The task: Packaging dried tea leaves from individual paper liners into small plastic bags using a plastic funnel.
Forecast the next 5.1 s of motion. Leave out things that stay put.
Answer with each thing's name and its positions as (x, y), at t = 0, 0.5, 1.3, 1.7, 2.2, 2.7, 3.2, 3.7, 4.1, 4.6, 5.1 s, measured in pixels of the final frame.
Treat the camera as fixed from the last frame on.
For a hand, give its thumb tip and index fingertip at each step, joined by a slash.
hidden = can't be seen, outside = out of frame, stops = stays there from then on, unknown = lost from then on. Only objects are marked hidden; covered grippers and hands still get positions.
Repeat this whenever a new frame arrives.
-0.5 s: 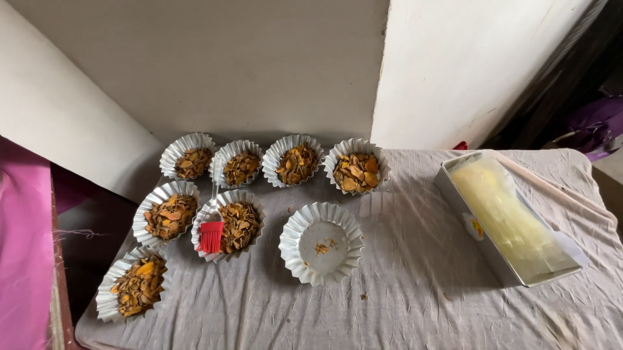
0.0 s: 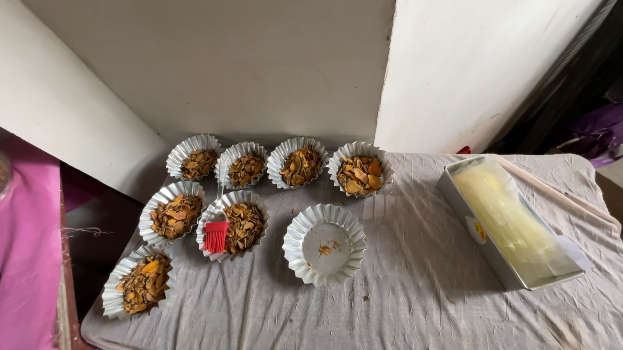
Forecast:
fluted metal tin: (324, 244) (324, 244) (400, 241) (413, 235) stops
fluted metal tin full of dried pieces: (233, 225) (233, 225) (259, 245) (324, 237) (329, 233) stops
red silicone brush with clear handle: (217, 215) (217, 215) (233, 238) (292, 230) (299, 222) (286, 222) (272, 221) (296, 228) (263, 217) (259, 216) (273, 224)

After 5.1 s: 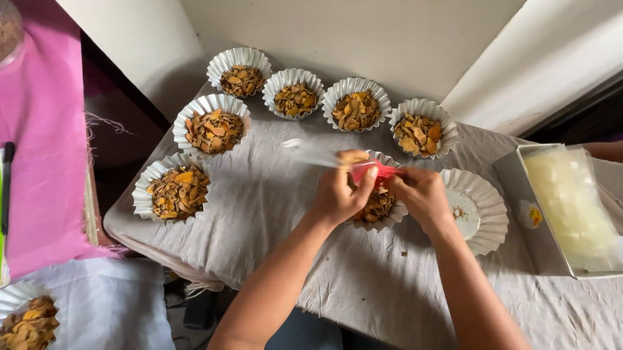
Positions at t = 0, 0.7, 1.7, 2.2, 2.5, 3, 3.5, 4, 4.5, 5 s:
red silicone brush with clear handle: (344, 163) (337, 144) (328, 144) (334, 145) (346, 156) (350, 158) (321, 144) (347, 156) (328, 146) (347, 150)
left hand: (377, 168)/(369, 158) (354, 155)/(348, 143) (357, 152)/(350, 145) (360, 150)/(352, 143) (380, 165)/(374, 159) (380, 163)/(375, 156) (349, 146)/(341, 141) (371, 160)/(364, 152) (358, 152)/(352, 147) (360, 160)/(356, 154)
right hand: (389, 180)/(386, 177) (374, 199)/(375, 192) (438, 197)/(440, 190) (369, 191)/(370, 181) (388, 180)/(387, 164) (420, 184)/(423, 168) (372, 177)/(376, 164) (385, 170)/(389, 166) (437, 185)/(440, 177) (416, 227)/(422, 207)

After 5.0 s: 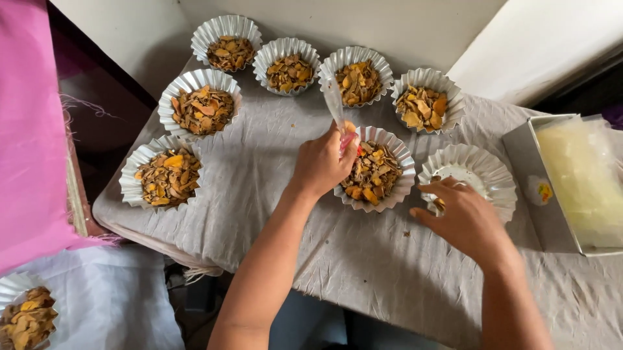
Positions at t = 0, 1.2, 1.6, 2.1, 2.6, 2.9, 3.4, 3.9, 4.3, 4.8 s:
red silicone brush with clear handle: (342, 130) (258, 140) (259, 183) (250, 162) (255, 169) (264, 189) (258, 179) (249, 176) (276, 185) (246, 177)
left hand: (355, 141)/(351, 135) (283, 144)/(276, 138) (287, 173)/(278, 168) (280, 155)/(271, 151) (283, 162)/(275, 158) (294, 177)/(286, 172) (292, 167)/(284, 163) (279, 163)/(270, 159) (303, 176)/(294, 170) (276, 166)/(268, 160)
right hand: (416, 211)/(421, 189) (298, 188)/(306, 180) (315, 181)/(314, 172) (372, 193)/(372, 181) (315, 193)/(316, 186) (317, 177)/(317, 167) (340, 178)/(337, 163) (309, 198)/(305, 188) (324, 175)/(322, 164) (379, 184)/(378, 171)

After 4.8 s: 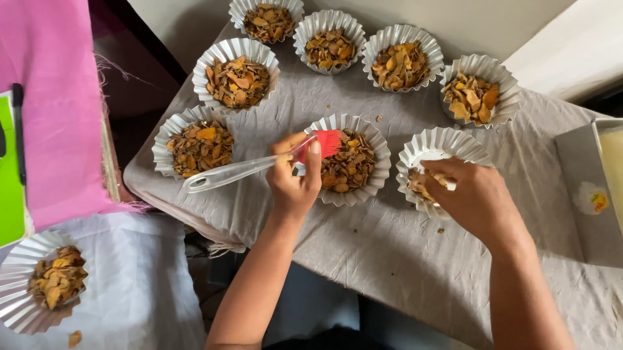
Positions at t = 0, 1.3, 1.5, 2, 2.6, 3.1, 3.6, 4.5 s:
right hand: (421, 176)/(420, 162) (388, 164)/(388, 148) (339, 158)/(346, 152) (363, 149)/(360, 147) (350, 174)/(353, 165) (360, 157)/(359, 150) (422, 155)/(423, 148) (351, 167)/(355, 162)

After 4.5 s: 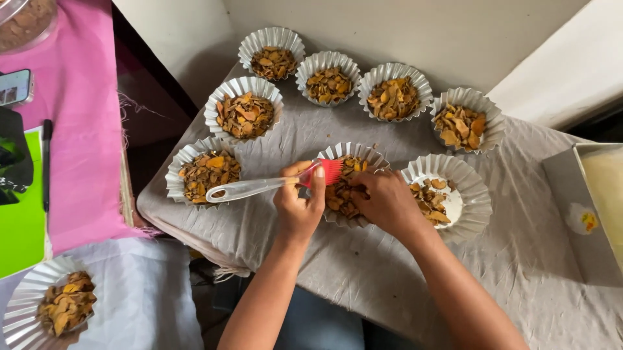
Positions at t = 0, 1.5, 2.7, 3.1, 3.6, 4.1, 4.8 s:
right hand: (352, 193)/(355, 188) (416, 186)/(419, 173) (382, 183)/(383, 172) (378, 201)/(379, 179) (358, 192)/(356, 184) (358, 172)/(358, 166) (378, 184)/(377, 168)

